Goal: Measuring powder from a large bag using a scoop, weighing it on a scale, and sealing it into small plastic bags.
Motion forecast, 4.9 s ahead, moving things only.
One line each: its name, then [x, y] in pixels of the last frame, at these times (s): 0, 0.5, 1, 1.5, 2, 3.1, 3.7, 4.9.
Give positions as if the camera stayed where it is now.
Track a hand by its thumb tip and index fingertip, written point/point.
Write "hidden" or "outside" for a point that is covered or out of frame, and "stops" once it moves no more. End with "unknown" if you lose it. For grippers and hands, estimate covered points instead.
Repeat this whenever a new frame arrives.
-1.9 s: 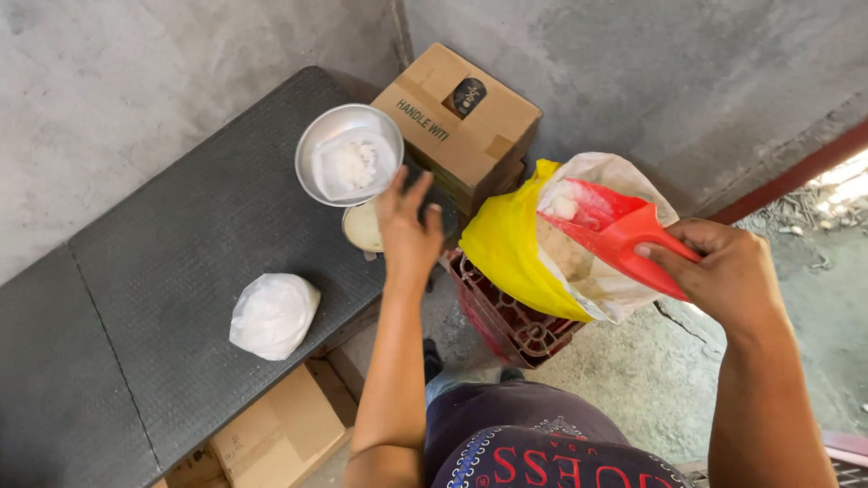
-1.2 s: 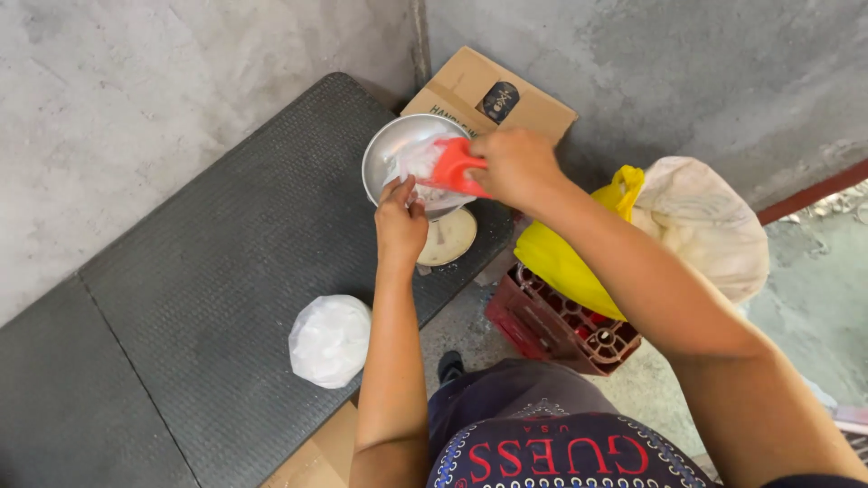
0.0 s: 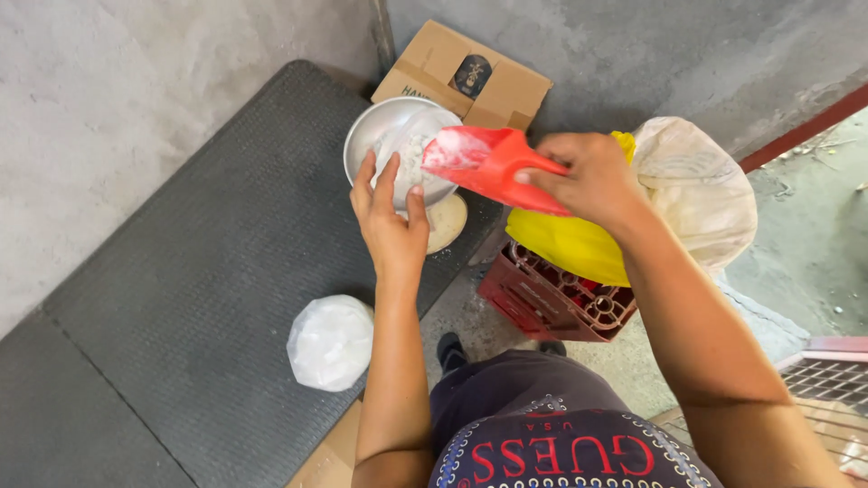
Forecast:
red plastic scoop: [495, 165] [738, 177] [683, 218] [642, 225] [656, 198] [633, 203] [731, 196] [424, 153]
large yellow and white sack of powder: [651, 210] [651, 210] [666, 204] [674, 195] [672, 192] [686, 189] [738, 194] [662, 202]
left hand: [415, 190]/[395, 158] [636, 190]/[644, 155] [624, 228]/[636, 194] [621, 230]/[631, 192] [623, 230]/[630, 189] [632, 227]/[632, 187] [636, 202]/[646, 160] [415, 211]/[393, 179]
right hand: [524, 178]/[539, 167] [771, 191]/[782, 196] [700, 223]/[702, 216] [658, 233]/[657, 224] [669, 211]/[674, 202] [648, 214]/[657, 211] [769, 214]/[774, 211] [448, 155]/[452, 151]

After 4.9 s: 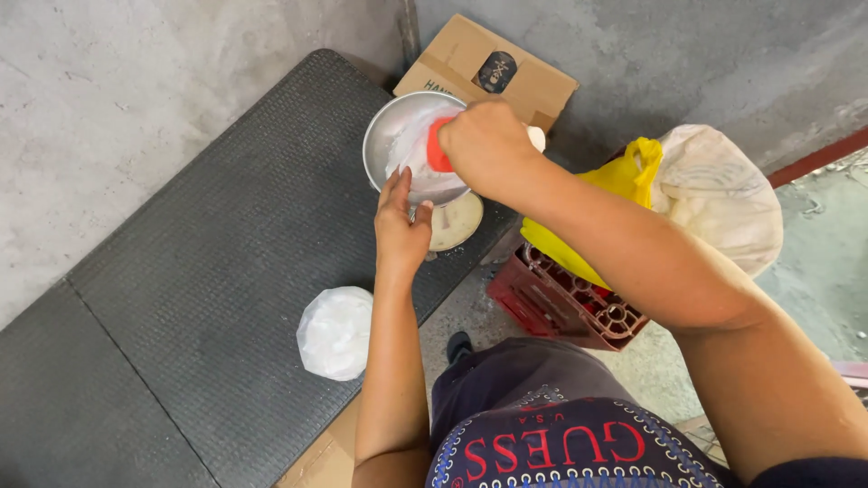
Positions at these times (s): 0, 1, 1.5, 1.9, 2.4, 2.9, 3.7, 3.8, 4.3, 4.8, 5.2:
red plastic scoop: [439, 145] [710, 244] [731, 292] [688, 236] [656, 225] [640, 207] [649, 209] [659, 212] [752, 209] [566, 193] [442, 164]
large yellow and white sack of powder: [671, 210] [692, 209] [690, 215] [690, 215] [687, 212] [689, 209] [696, 210] [704, 209] [754, 229] [663, 231] [663, 231]
left hand: [426, 202]/[406, 169] [626, 222]/[600, 185] [609, 235]/[606, 198] [622, 233]/[593, 208] [619, 223]/[596, 207] [621, 222]/[604, 199] [634, 215]/[614, 200] [640, 216]/[619, 198] [682, 206]/[668, 173] [458, 215]/[421, 188] [425, 203]/[400, 178]
right hand: [462, 149]/[467, 146] [735, 245]/[737, 250] [749, 292]/[742, 279] [706, 252]/[709, 243] [673, 242]/[675, 229] [653, 224]/[659, 213] [665, 222]/[670, 218] [678, 225]/[683, 219] [792, 227]/[794, 217] [604, 201]/[614, 193] [461, 165]/[464, 155]

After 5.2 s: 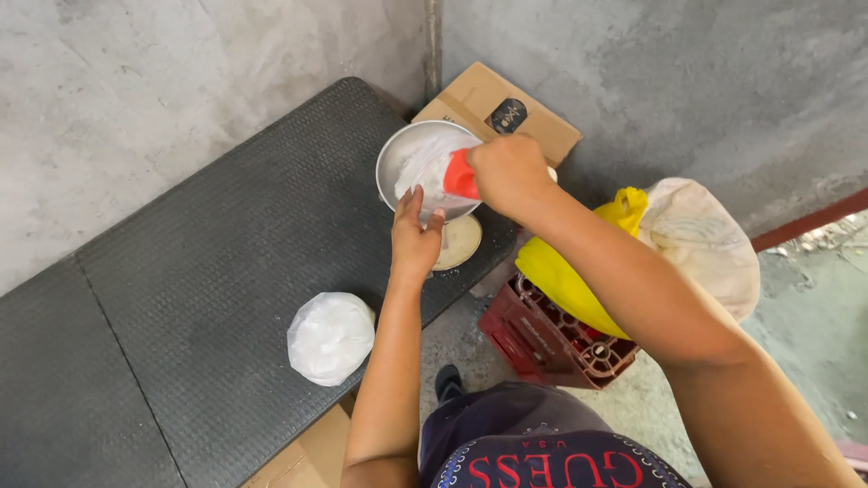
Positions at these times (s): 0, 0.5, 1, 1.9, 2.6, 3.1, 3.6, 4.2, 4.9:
red plastic scoop: [461, 175] [494, 169] [693, 214] [650, 236] [626, 230] [662, 250] [724, 249] [508, 188] [480, 168]
small clear plastic bag of powder: [427, 169] [434, 161] [446, 169] [446, 169] [446, 169] [446, 169] [446, 169] [429, 171] [425, 163]
large yellow and white sack of powder: [658, 258] [658, 258] [658, 258] [691, 253] [681, 244] [672, 250] [639, 259] stops
left hand: [440, 211]/[420, 186] [448, 207]/[425, 173] [584, 206]/[584, 168] [623, 242]/[618, 220] [622, 235]/[619, 216] [623, 235]/[621, 210] [616, 229]/[616, 189] [435, 221]/[415, 195] [428, 221]/[416, 189]
right hand: [478, 177]/[482, 169] [521, 184]/[528, 166] [728, 236]/[733, 241] [665, 256]/[668, 253] [636, 245]/[643, 234] [684, 271]/[689, 267] [764, 272]/[769, 268] [537, 197]/[548, 186] [505, 187]/[511, 171]

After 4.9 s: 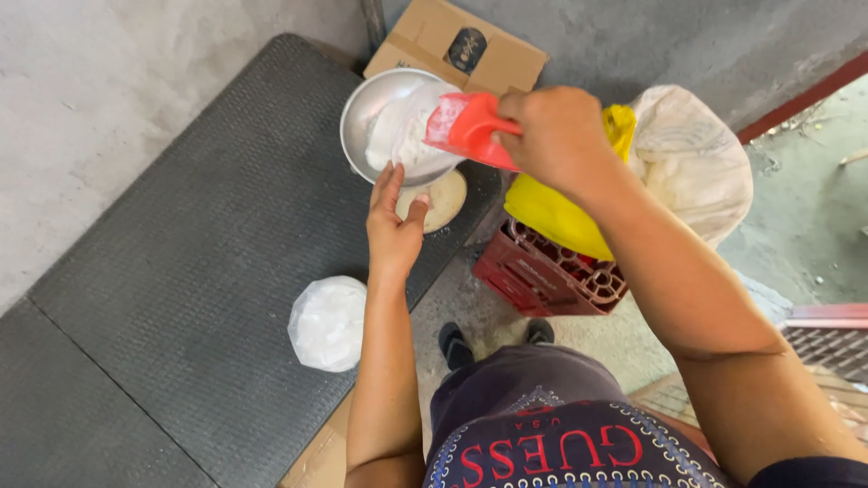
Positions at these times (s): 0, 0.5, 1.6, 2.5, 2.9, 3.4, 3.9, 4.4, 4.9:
red plastic scoop: [469, 127] [647, 131] [623, 172] [664, 187] [618, 179] [654, 193] [633, 203] [617, 201] [658, 199]
large yellow and white sack of powder: [644, 176] [644, 176] [669, 173] [647, 181] [661, 184] [659, 183] [659, 178] [661, 181] [678, 179]
left hand: [422, 196]/[401, 163] [520, 170]/[511, 127] [613, 172]/[604, 153] [651, 195]/[650, 181] [598, 188]/[595, 176] [602, 196]/[599, 172] [618, 201]/[609, 164] [623, 201]/[612, 166] [627, 195]/[615, 161]
right hand: [502, 143]/[505, 124] [685, 156]/[690, 160] [641, 190]/[644, 179] [671, 192]/[673, 183] [631, 185]/[636, 178] [672, 201]/[675, 195] [653, 215]/[653, 207] [633, 214]/[637, 207] [682, 212]/[680, 208]

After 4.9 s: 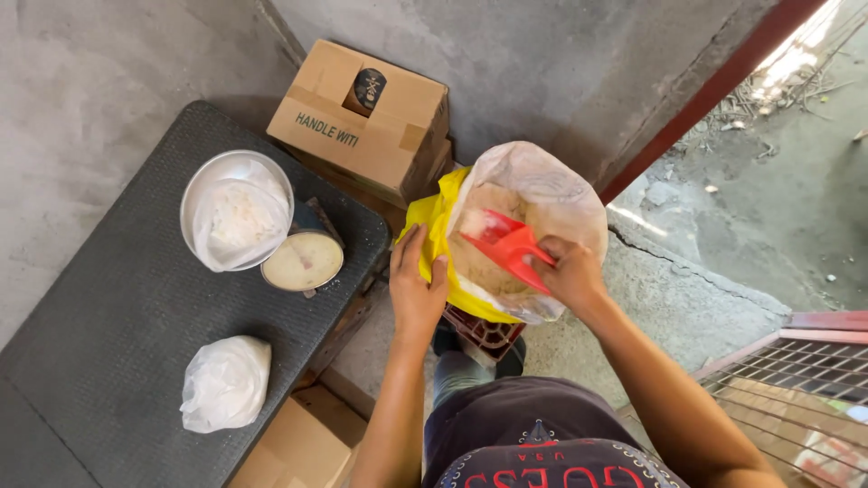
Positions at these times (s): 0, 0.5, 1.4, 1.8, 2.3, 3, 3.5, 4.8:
red plastic scoop: [507, 247] [490, 241] [245, 215] [288, 242] [468, 234] [508, 231] [494, 223] [285, 231]
large yellow and white sack of powder: [507, 230] [474, 241] [474, 241] [474, 241] [474, 241] [493, 223] [491, 217] [474, 235]
left hand: [440, 256]/[420, 226] [392, 243]/[371, 209] [250, 266]/[232, 240] [229, 276]/[206, 249] [340, 260]/[332, 232] [438, 257]/[436, 226] [442, 248]/[437, 218] [247, 267]/[217, 243]
right hand: [529, 259]/[532, 254] [520, 261]/[532, 255] [255, 230]/[263, 229] [303, 261]/[316, 244] [489, 250]/[497, 252] [522, 244]/[528, 238] [507, 237]/[513, 228] [304, 241]/[305, 221]

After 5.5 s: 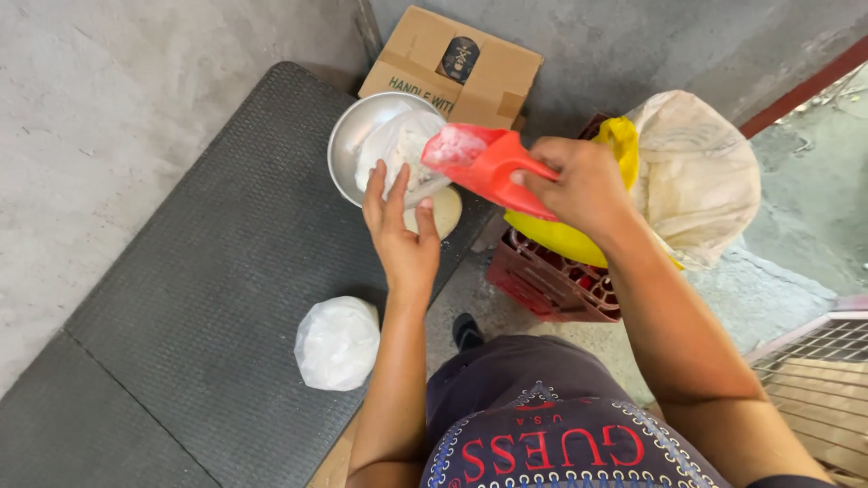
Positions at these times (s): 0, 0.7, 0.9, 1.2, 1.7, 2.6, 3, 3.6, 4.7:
red plastic scoop: [488, 164] [686, 204] [678, 199] [663, 219] stops
small clear plastic bag of powder: [400, 153] [400, 153] [400, 153] [400, 153] [390, 149] [402, 142] [383, 125] [376, 154] [396, 177]
left hand: [424, 203]/[406, 168] [662, 275]/[664, 239] [620, 276]/[617, 244] [506, 250]/[495, 220] [363, 182]/[363, 172] [330, 99]/[283, 51] [424, 155]/[354, 123] [385, 135]/[378, 138] [373, 133]/[369, 149]
right hand: [519, 178]/[533, 171] [693, 219]/[696, 209] [690, 199]/[695, 181] [585, 197]/[588, 172] [423, 134]/[397, 129] [362, 118]/[359, 100] [343, 117]/[341, 109] [298, 81]/[259, 46] [397, 166]/[403, 159]

